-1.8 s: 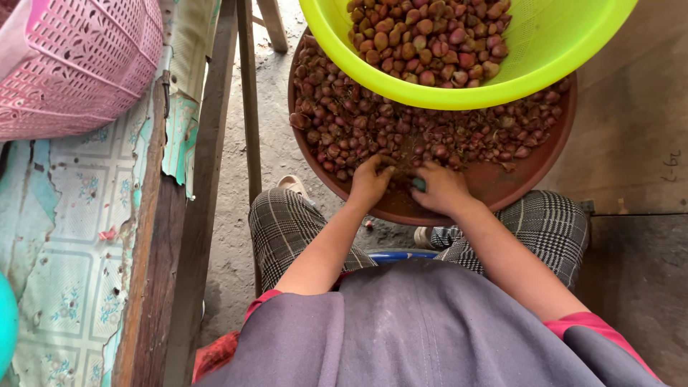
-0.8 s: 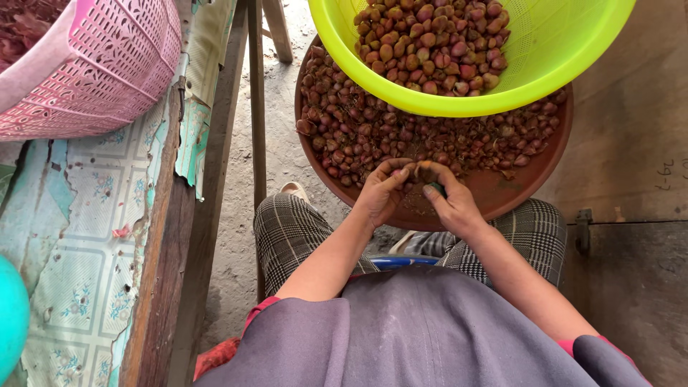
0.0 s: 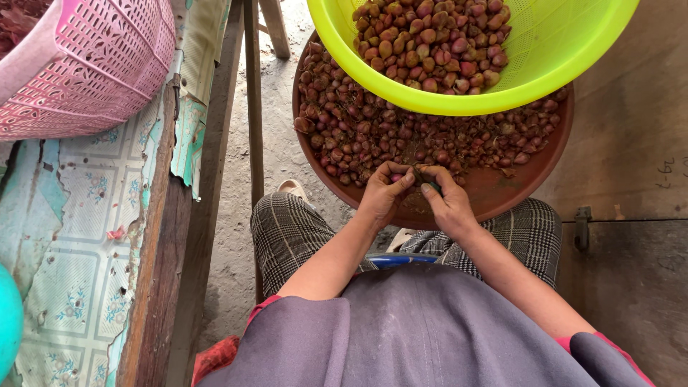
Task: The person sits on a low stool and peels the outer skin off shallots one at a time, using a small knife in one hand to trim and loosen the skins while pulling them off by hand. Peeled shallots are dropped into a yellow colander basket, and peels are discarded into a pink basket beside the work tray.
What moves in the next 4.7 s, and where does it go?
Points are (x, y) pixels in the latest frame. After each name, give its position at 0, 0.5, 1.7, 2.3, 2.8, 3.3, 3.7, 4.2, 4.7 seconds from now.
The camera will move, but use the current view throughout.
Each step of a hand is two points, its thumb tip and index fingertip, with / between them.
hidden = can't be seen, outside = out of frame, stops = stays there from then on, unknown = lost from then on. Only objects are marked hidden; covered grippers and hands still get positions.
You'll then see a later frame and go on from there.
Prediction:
small knife with teal handle: (432, 185) (442, 195) (433, 196) (428, 192) (430, 194) (432, 181) (439, 177) (443, 177) (450, 170)
left hand: (408, 176)/(406, 170) (412, 179)/(414, 166) (413, 182)/(415, 167) (407, 180)/(407, 173) (410, 182)/(412, 173) (404, 170)/(406, 173) (419, 190)/(410, 172) (412, 176)/(421, 177) (409, 171)/(417, 175)
right hand: (425, 186)/(423, 170) (441, 177)/(429, 164) (435, 184)/(424, 173) (428, 180)/(417, 174) (430, 181)/(421, 177) (414, 186)/(415, 178) (426, 176)/(426, 167) (421, 183)/(428, 152) (429, 170)/(428, 156)

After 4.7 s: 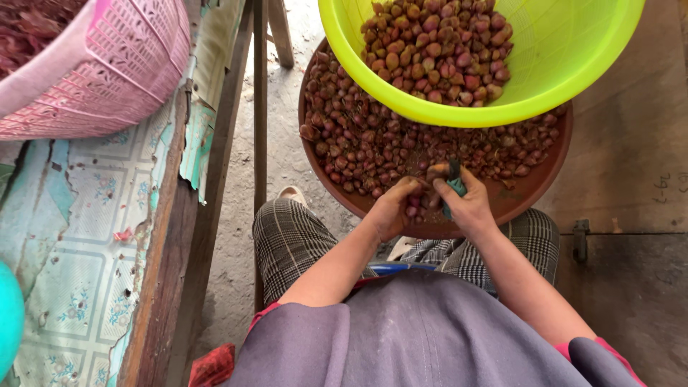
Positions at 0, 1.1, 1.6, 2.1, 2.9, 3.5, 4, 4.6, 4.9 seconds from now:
small knife with teal handle: (455, 184) (455, 186) (435, 187) (435, 189) (438, 198) (421, 187) (437, 184) (425, 184) (422, 187)
left hand: (413, 184)/(422, 188) (424, 188)/(425, 177) (418, 184)/(415, 181) (417, 185)/(415, 183) (415, 189)/(419, 189) (397, 179)/(398, 172) (410, 181)/(411, 175) (405, 179)/(404, 176) (405, 184)/(402, 181)
right hand: (435, 183)/(433, 170) (436, 189)/(438, 176) (436, 191)/(431, 174) (431, 190)/(428, 181) (421, 196)/(430, 191) (421, 194)/(418, 171) stops

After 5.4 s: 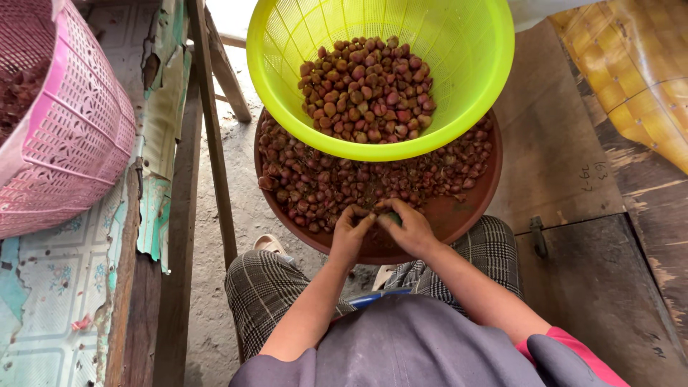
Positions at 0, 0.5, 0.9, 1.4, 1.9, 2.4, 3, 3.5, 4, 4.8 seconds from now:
small knife with teal handle: (391, 217) (409, 208) (408, 211) (403, 222) (396, 219) (406, 227) (400, 230) (396, 200) (382, 208) (402, 218)
small red shallot: (374, 214) (385, 221) (388, 219) (377, 215) (376, 215) (379, 212) (378, 209) hidden hidden hidden
left hand: (371, 217)/(368, 216) (380, 220)/(383, 214) (382, 223)/(383, 215) (370, 215)/(371, 208) (369, 214)/(374, 208) (374, 218)/(375, 205) (369, 214)/(370, 205) (353, 202)/(358, 211) (356, 208)/(356, 202) (378, 214)/(375, 203)
right hand: (380, 219)/(380, 206) (392, 207)/(394, 206) (392, 212)/(392, 208) (395, 213)/(389, 206) (392, 217)/(383, 209) (400, 213)/(390, 201) (394, 218)/(385, 204) (393, 205)/(390, 190) (376, 216)/(373, 194) (397, 209)/(390, 197)

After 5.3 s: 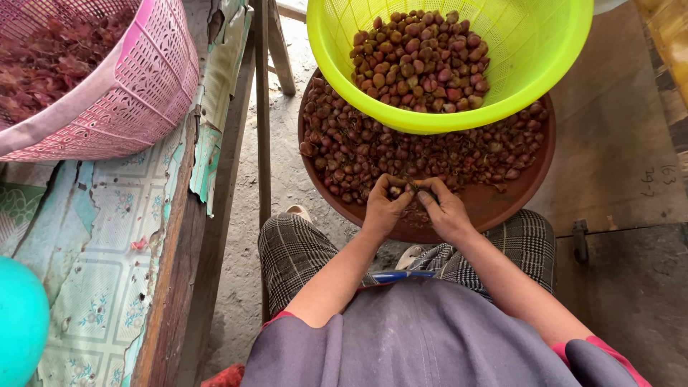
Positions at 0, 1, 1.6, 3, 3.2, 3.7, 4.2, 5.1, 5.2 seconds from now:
small knife with teal handle: (427, 193) (449, 188) (433, 197) (429, 204) (428, 203) (430, 195) (422, 193) (429, 205) (431, 194)
right hand: (421, 194)/(417, 186) (431, 196)/(436, 177) (415, 198)/(419, 189) (425, 194)/(420, 183) (425, 193)/(419, 188) (428, 188)/(419, 183) (423, 191)/(414, 184) (426, 191)/(416, 184) (428, 187)/(420, 181)

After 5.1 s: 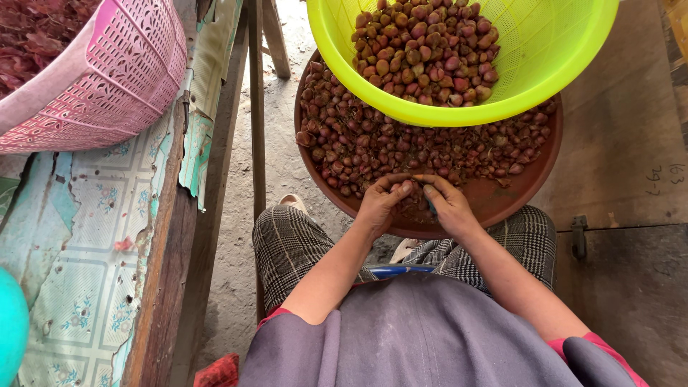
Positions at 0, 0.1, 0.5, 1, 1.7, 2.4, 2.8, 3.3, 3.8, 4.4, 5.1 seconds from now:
small knife with teal handle: (430, 202) (432, 191) (437, 186) (441, 180) (433, 171) (452, 182) (444, 164) (451, 177) (433, 182) (444, 177) (426, 186)
left hand: (406, 185)/(407, 176) (402, 186)/(405, 180) (407, 190)/(409, 184) (408, 187)/(407, 177) (405, 181)/(405, 169) (439, 183)/(440, 182) (510, 78)/outside (414, 176)/(415, 165) (411, 175)/(410, 175) (422, 188)/(419, 182) (409, 182)/(407, 181)
right hand: (427, 188)/(417, 179) (429, 183)/(420, 176) (424, 186)/(429, 182) (425, 185)/(429, 179) (414, 171)/(409, 170) (431, 179)/(429, 171) (432, 166)/(438, 150) (438, 181)/(447, 171) (419, 187)/(422, 176) (428, 172)/(429, 172) (425, 189)/(422, 179)

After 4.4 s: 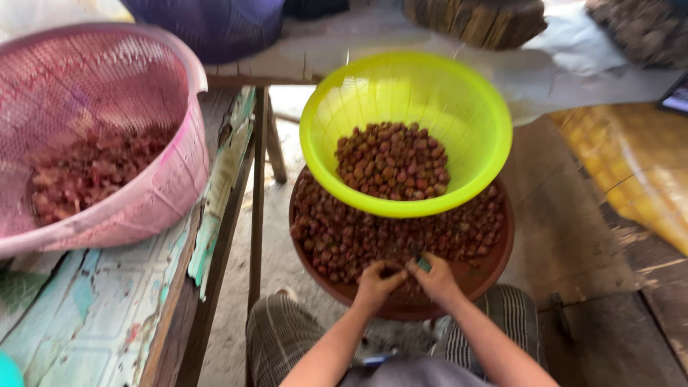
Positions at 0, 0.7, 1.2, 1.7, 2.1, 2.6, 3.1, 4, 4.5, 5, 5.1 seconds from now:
small knife with teal handle: (423, 262) (407, 271) (412, 272) (431, 269) (456, 271) (437, 277) (409, 271) (434, 261) (428, 278) (425, 278) (420, 271)
small red shallot: (406, 270) (396, 268) (403, 274) (413, 263) (437, 261) (421, 269) (391, 265) hidden hidden hidden hidden
left hand: (405, 274)/(402, 268) (392, 269)/(391, 268) (402, 279)/(398, 275) (406, 267)/(405, 262) (429, 263)/(428, 263) (412, 270)/(412, 268) (387, 264)/(388, 264) (388, 261)/(391, 251) (397, 271)/(397, 263) stops
right hand: (407, 258)/(409, 259) (405, 274)/(403, 265) (406, 270)/(404, 267) (415, 269)/(420, 261) (440, 269)/(444, 264) (420, 277)/(423, 269) (393, 272)/(398, 267) (415, 262)/(420, 255) (419, 287)/(426, 271) (419, 261)/(415, 249) (415, 270)/(411, 252)

